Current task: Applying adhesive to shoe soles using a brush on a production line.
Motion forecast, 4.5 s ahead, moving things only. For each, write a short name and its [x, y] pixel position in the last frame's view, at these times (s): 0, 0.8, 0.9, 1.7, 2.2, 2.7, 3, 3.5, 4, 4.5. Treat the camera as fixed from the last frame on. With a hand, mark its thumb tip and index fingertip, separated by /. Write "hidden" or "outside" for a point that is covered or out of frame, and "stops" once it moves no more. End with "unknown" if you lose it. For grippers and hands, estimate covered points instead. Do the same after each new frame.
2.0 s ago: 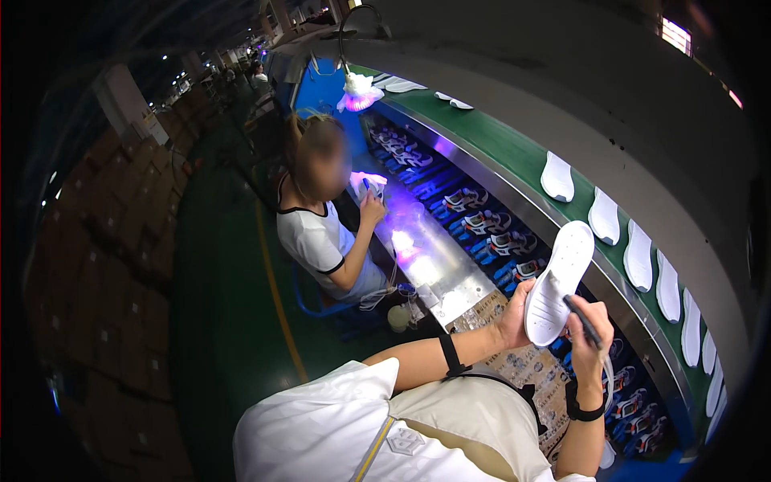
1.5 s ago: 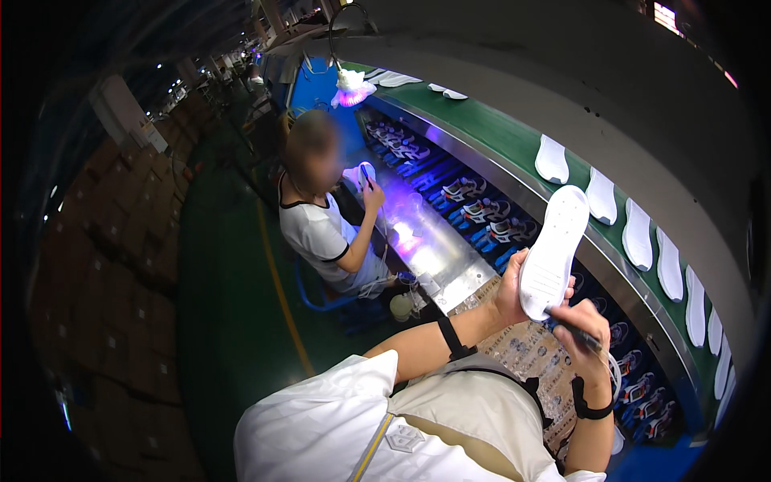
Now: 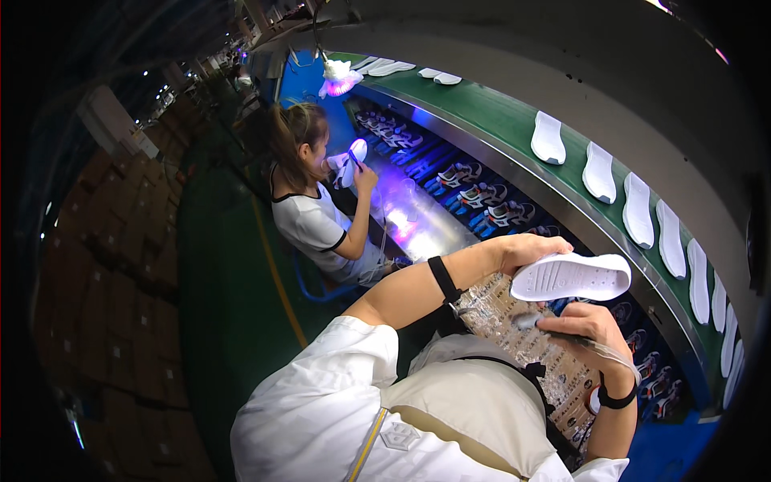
black adhesive brush with tube: [560, 331] [564, 326] [570, 326] [573, 338] [582, 341] [585, 336] [600, 315] [606, 327] [564, 286] [561, 276]
white shoe sole: [571, 278] [542, 267] [519, 262] [526, 123] stops
white shoe sole: hidden hidden hidden hidden hidden hidden [473, 131] [464, 230] [511, 287] [524, 289]
left hand: [569, 247]/[572, 260] [530, 246]/[548, 264] [499, 244]/[528, 258] [471, 128]/[473, 130] [445, 95]/[443, 96] [435, 99]/[432, 100] [466, 113]/[470, 118] [435, 178]/[444, 183] [488, 244]/[531, 261] [508, 247]/[547, 258]
right hand: [557, 335]/[549, 317] [552, 337]/[550, 317] [558, 335]/[561, 314] [565, 343]/[570, 327] [572, 331]/[575, 331] [579, 334]/[584, 326] [592, 312]/[594, 305] [602, 328]/[602, 320] [560, 286]/[559, 275] [550, 277]/[555, 260]

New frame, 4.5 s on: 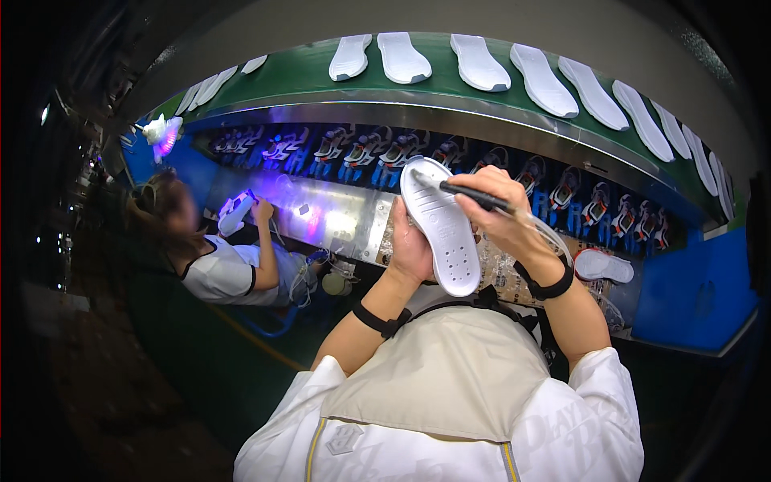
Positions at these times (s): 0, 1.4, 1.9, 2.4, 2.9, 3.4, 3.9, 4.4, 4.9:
black adhesive brush with tube: [470, 194] [476, 243] [477, 233] [464, 237] [464, 223] [445, 252] [426, 193] [464, 182] [434, 244]
white shoe sole: [441, 225] [452, 158] [461, 183] [392, 193] [428, 240] [433, 194] [421, 198] [430, 192] [388, 173]
left hand: [398, 194]/[447, 180] [414, 103]/[456, 117] [463, 134]/[462, 167] [358, 159]/[399, 159] [408, 242]/[433, 241] [415, 209]/[444, 198] [394, 207]/[433, 193] [399, 206]/[442, 192] [359, 189]/[401, 165]
right hand: [458, 202]/[452, 183] [461, 254]/[439, 239] [474, 248]/[452, 232] [457, 250]/[445, 234] [457, 223]/[456, 222] [437, 254]/[439, 246] [421, 194]/[414, 175] [445, 187]/[440, 166] [428, 259]/[413, 244]

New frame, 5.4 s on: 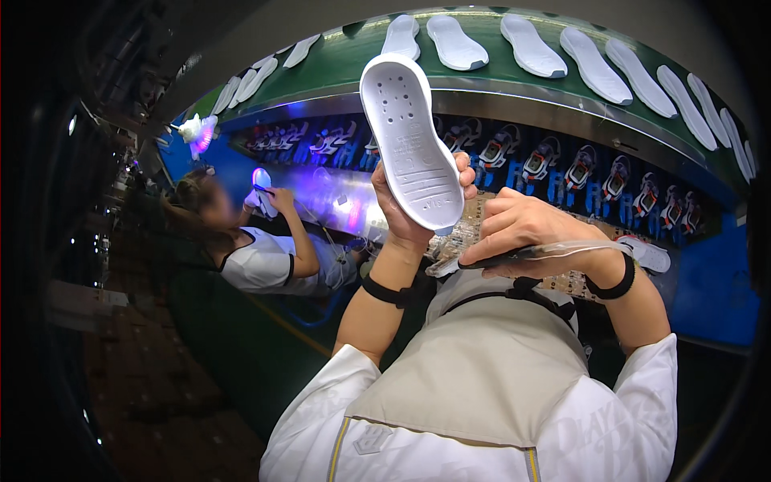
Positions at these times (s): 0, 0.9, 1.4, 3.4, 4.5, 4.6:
black adhesive brush with tube: [488, 259] [500, 217] [518, 216] [570, 195] [514, 193] [509, 204]
white shoe sole: [411, 142] [487, 156] [442, 150] [372, 53] stops
white shoe sole: hidden hidden hidden [436, 221] [468, 199] [467, 197]
left hand: [373, 158]/[438, 139] [447, 134]/[473, 149] [400, 139]/[446, 138] [404, 186]/[420, 181] [411, 166]/[467, 147] [408, 165]/[469, 146]
right hand: [486, 271]/[463, 256] [497, 232]/[477, 211] [506, 231]/[497, 209] [562, 197]/[559, 188] [500, 224]/[489, 206] [498, 226]/[487, 209]

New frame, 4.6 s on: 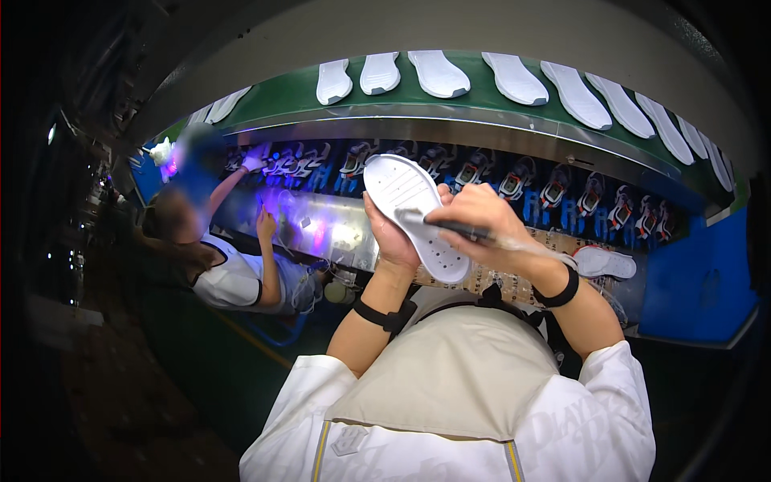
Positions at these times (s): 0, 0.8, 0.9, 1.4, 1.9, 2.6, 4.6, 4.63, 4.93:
black adhesive brush with tube: [451, 225] [451, 239] [457, 264] [453, 253] [443, 255] [445, 239] [399, 235] [398, 237] [397, 249]
white shoe sole: [417, 218] [383, 171] [396, 172] [433, 189] [409, 203] [408, 273] [375, 185] [372, 186] [357, 176]
left hand: [361, 191]/[417, 170] [322, 137]/[401, 128] [338, 127]/[419, 130] [430, 122]/[465, 158] [406, 144]/[436, 173] [378, 254]/[412, 268] [351, 205]/[386, 181] [349, 204]/[384, 179] [335, 185]/[371, 164]
right hand: [441, 246]/[429, 231] [444, 265]/[418, 248] [450, 279]/[424, 263] [454, 264]/[430, 254] [438, 266]/[419, 254] [437, 242]/[436, 238] [387, 240]/[374, 222] [385, 254]/[370, 237] [393, 262]/[371, 244]

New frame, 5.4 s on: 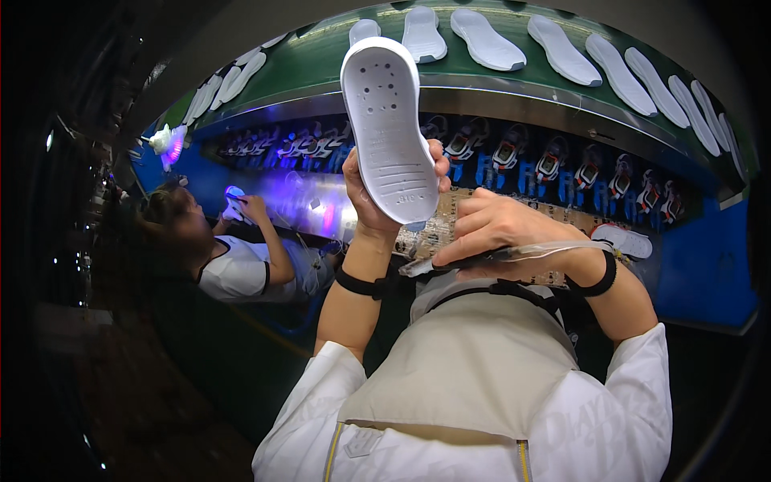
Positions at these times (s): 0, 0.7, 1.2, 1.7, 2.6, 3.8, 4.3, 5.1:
black adhesive brush with tube: [460, 259] [469, 232] [495, 216] [504, 205] hidden [495, 182] [480, 175] [481, 221]
white shoe sole: [389, 130] [456, 155] [439, 159] [314, 62] hidden [339, 53] stops
white shoe sole: hidden hidden hidden hidden hidden [444, 216] [450, 208] [398, 167]
left hand: [344, 146]/[413, 122] [411, 134]/[453, 148] [400, 146]/[443, 153] [287, 85]/[324, 61] [224, 113]/[229, 112] [396, 183]/[452, 173] [399, 175]/[440, 156] [339, 139]/[407, 116]
right hand: [466, 276]/[444, 265] [464, 245]/[439, 229] [485, 231]/[464, 215] [494, 218]/[483, 198] [505, 175]/[504, 162] [490, 189]/[482, 177] [466, 192]/[457, 173] [464, 251]/[438, 230]

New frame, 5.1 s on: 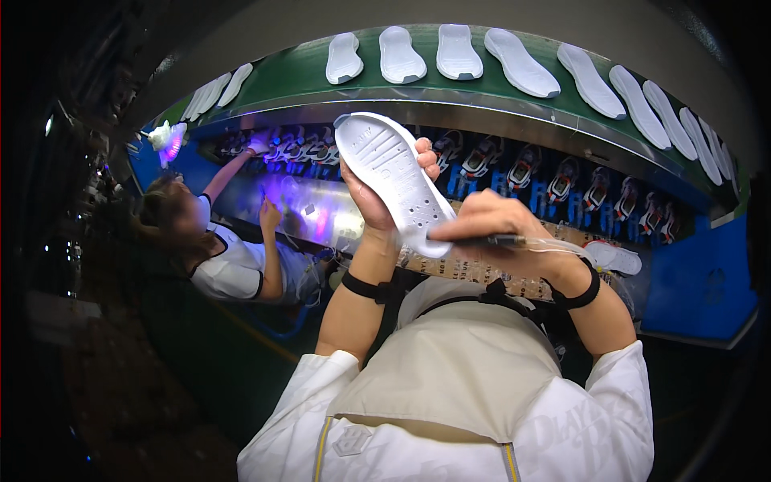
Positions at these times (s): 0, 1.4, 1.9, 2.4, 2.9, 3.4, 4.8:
black adhesive brush with tube: [476, 240] [480, 213] [482, 225] [484, 216] [478, 179] [454, 208] [426, 218]
white shoe sole: [395, 182] [458, 176] [410, 183] [434, 247] [438, 203] [416, 196] [394, 190]
left hand: [338, 150]/[408, 131] [478, 113]/[485, 155] [386, 137]/[434, 151] [412, 242]/[440, 250] [416, 225]/[448, 202] [385, 207]/[426, 189] [366, 201]/[403, 176]
right hand: [457, 269]/[434, 248] [478, 227]/[457, 213] [475, 240]/[460, 224] [478, 223]/[474, 215] [467, 182]/[462, 173] [439, 216]/[431, 201] [412, 221]/[398, 200]

